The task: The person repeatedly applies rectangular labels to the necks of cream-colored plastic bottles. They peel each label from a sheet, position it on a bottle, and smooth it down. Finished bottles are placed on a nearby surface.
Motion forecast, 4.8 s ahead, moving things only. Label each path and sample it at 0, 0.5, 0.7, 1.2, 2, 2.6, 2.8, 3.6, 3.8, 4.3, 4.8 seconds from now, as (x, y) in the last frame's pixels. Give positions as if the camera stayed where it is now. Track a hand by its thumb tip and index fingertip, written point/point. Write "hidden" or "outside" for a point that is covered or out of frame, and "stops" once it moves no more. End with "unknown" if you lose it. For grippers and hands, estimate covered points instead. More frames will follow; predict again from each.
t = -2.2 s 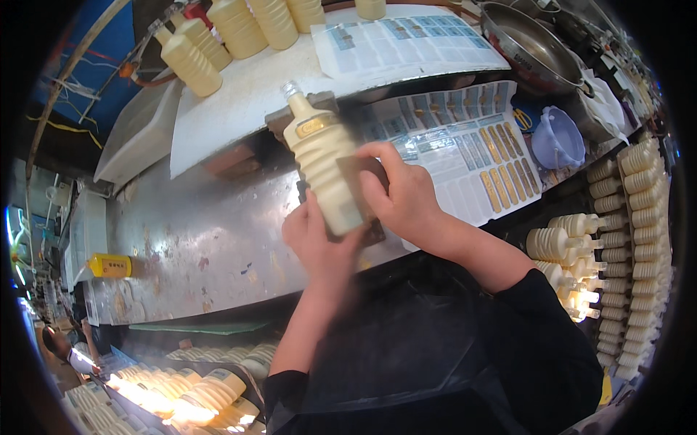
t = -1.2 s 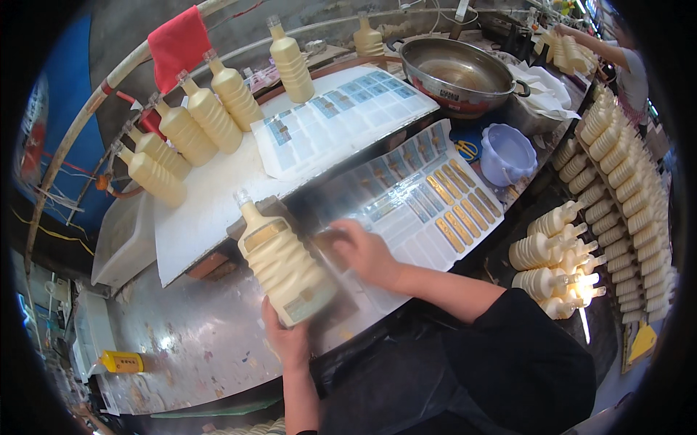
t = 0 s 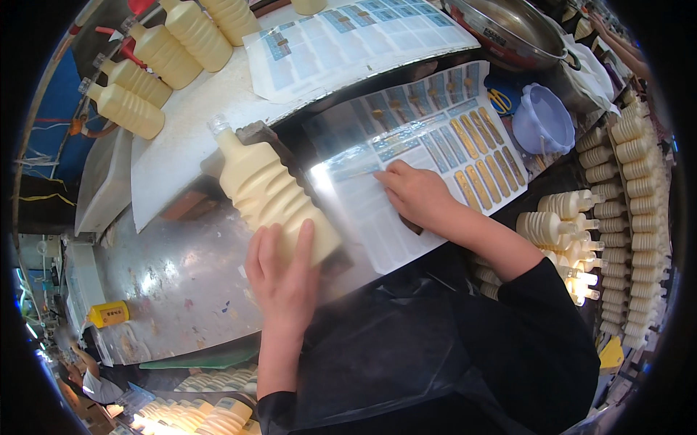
brown flat scraper: (412, 224) (429, 281) (430, 238) (436, 254) (451, 257) (264, 141) (278, 154) (327, 200) (325, 198) stops
blue-gray strip label: (357, 173) (376, 190) (377, 188) (385, 223) (408, 231) (242, 179) (259, 174) (264, 178) stops
left hand: (305, 262)/(308, 227) (306, 252)/(276, 228) (305, 249)/(269, 225) (303, 250)/(269, 222) (271, 221)/(224, 199) (255, 203)/(224, 182) (237, 180)/(236, 176) (232, 185)/(230, 175) (236, 184)/(234, 176) (220, 191)/(232, 173) (238, 186)/(238, 173)
right hand: (395, 192)/(383, 175) (406, 243)/(392, 226) (412, 216)/(395, 194) (430, 237)/(403, 206) (410, 231)/(418, 234) (286, 162)/(268, 168) (295, 155)/(270, 161) (280, 162)/(283, 148) (272, 164)/(282, 149) (274, 153)/(279, 145) (274, 157)/(281, 147)

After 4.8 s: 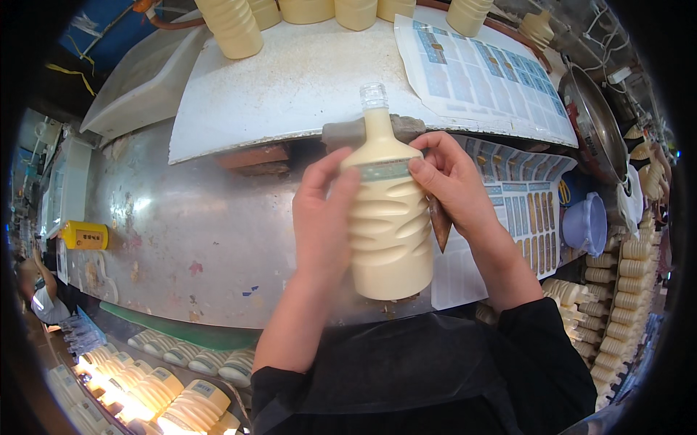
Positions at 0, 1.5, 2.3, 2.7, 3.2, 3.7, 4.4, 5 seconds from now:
cream ribbed bottle: (388, 213) (380, 214) (381, 214) (372, 213) (373, 217) (378, 213) (389, 213) (401, 215)
brown flat scraper: (440, 223) (431, 226) (433, 227) (445, 217) (433, 266) (438, 248) (440, 223) (454, 215)
blue-gray strip label: (383, 171) (371, 172) (373, 174) (361, 174) (342, 178) (360, 179) (384, 172) (402, 172)
left hand: (352, 170)/(347, 153) (334, 174)/(331, 155) (334, 174)/(327, 156) (328, 173)/(322, 154) (323, 178)/(330, 156) (314, 181)/(328, 158) (345, 175)/(343, 157) (365, 182)/(356, 158)
right hand: (408, 161)/(410, 151) (405, 160)/(396, 151) (413, 155)/(395, 150) (433, 153)/(412, 150) (426, 192)/(405, 168) (425, 180)/(407, 164) (415, 159)/(411, 160) (430, 154)/(418, 160)

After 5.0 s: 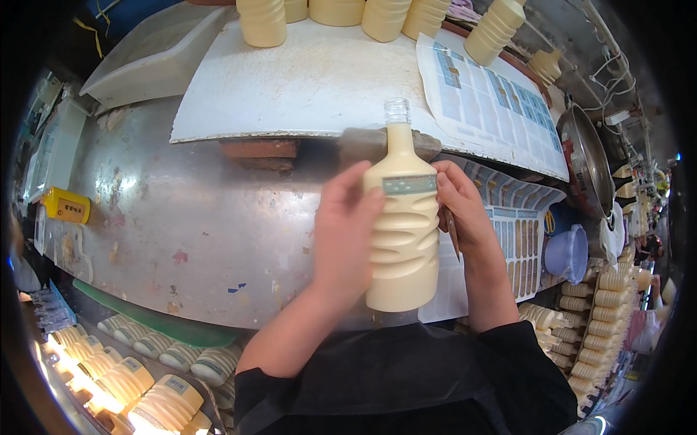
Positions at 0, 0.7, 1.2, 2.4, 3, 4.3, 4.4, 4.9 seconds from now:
cream ribbed bottle: (403, 226) (398, 225) (388, 223) (386, 223) (391, 234) (392, 252) (392, 256) (390, 223)
brown flat scraper: (452, 232) (443, 236) (433, 239) (433, 237) (407, 116) (381, 120) (368, 124) (441, 149)
blue-gray strip label: (409, 185) (401, 185) (388, 184) (382, 184) (369, 182) hidden hidden (391, 182)
left hand: (376, 190)/(366, 166) (368, 178)/(363, 164) (356, 174)/(353, 162) (339, 173)/(345, 163) (356, 174)/(356, 160) (344, 173)/(374, 160) (340, 171)/(373, 161) (358, 179)/(357, 163)
right hand: (437, 172)/(423, 175) (430, 177)/(422, 175) (420, 171)/(412, 169) (419, 172)/(411, 169) (421, 133)/(429, 107) (382, 150)/(392, 112) (370, 153)/(377, 113) (450, 154)/(454, 126)

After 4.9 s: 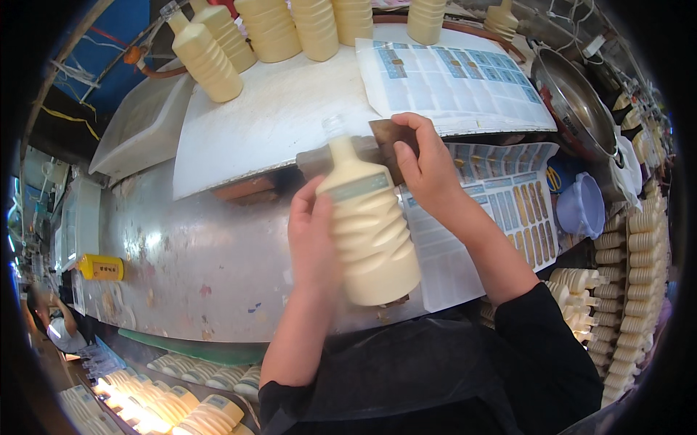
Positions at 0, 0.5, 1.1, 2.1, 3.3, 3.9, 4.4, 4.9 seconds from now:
cream ribbed bottle: (366, 225) (365, 241) (357, 228) (353, 227) (359, 224) (360, 216) stops
brown flat scraper: (392, 144) (331, 141) (447, 129) (464, 208) (448, 207) (421, 322) (413, 313) (415, 314)
blue-gray strip label: (357, 188) (349, 192) (339, 197) (333, 188) (343, 185) (350, 175) stops
blue barcode label: hidden hidden (434, 173) (448, 167) (422, 174) (379, 270) stops
left hand: (323, 194)/(323, 179) (320, 191)/(325, 178) (325, 234)/(308, 206) (345, 261)/(308, 225) (348, 260)/(313, 225) (364, 268)/(324, 234) stops
right hand: (401, 145)/(398, 118) (346, 156)/(342, 137) (439, 90)/(431, 105) (452, 174)/(452, 169) (435, 167)/(434, 158) (395, 273)/(392, 264) (387, 275)/(411, 226) (387, 277)/(411, 227)

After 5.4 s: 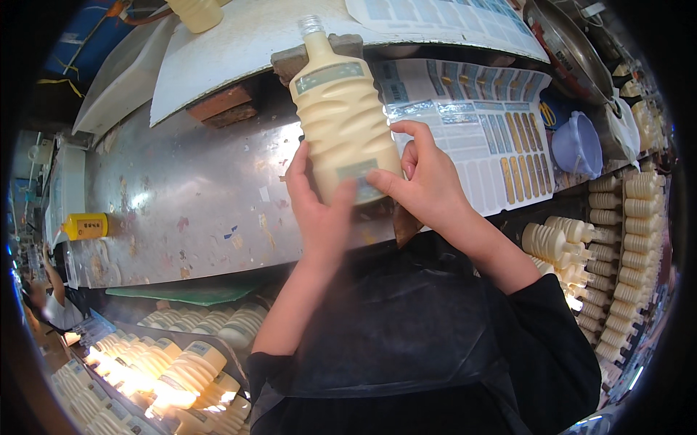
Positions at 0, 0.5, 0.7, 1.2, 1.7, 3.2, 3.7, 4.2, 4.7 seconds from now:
brown flat scraper: (405, 225) (391, 150) (372, 138) (352, 175) (344, 166) (474, 221) (472, 252) (493, 246) (503, 232)
gold strip label: hidden hidden hidden hidden hidden (509, 177) (497, 183) (490, 199) (497, 199)
left hand: (350, 180)/(305, 146) (353, 178)/(305, 146) (353, 178)/(307, 146) (291, 174)/(312, 146) (321, 169)/(312, 143) (357, 185)/(342, 146) (348, 184)/(343, 143) (342, 185)/(325, 144) (353, 191)/(339, 151)
right hand: (372, 176)/(396, 131) (393, 135)/(389, 117) (388, 135)/(371, 117) (370, 214)/(347, 198) (354, 182)/(347, 157) (476, 190)/(468, 198) (479, 223)/(476, 198) (498, 215)/(503, 212) (507, 198)/(505, 204)

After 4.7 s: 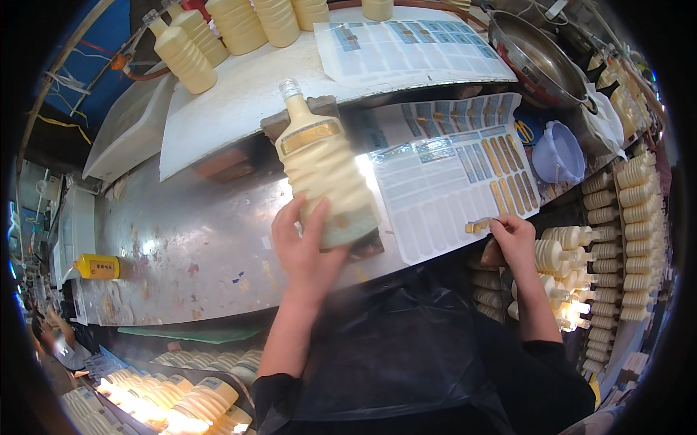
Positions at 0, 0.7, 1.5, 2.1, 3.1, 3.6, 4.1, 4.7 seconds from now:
cream ribbed bottle: (323, 174) (329, 174) (249, 320) hidden hidden hidden hidden hidden
cream ribbed bottle: (277, 20) (277, 20) (277, 20) (277, 20) (277, 20) (281, 14) (308, 130) (324, 186)
brown flat scraper: (492, 254) (494, 249) (500, 197) (456, 148) (299, 26) outside (366, 50) (423, 163)
left hand: (344, 235)/(327, 202) (280, 131)/(289, 124) (230, 318)/(194, 310) unknown
right hand: (493, 222)/(492, 228) (495, 221)/(497, 225) (489, 166)/(483, 161) (428, 119)/(423, 126) outside outside (266, 26)/(264, 50) (386, 124)/(381, 123)

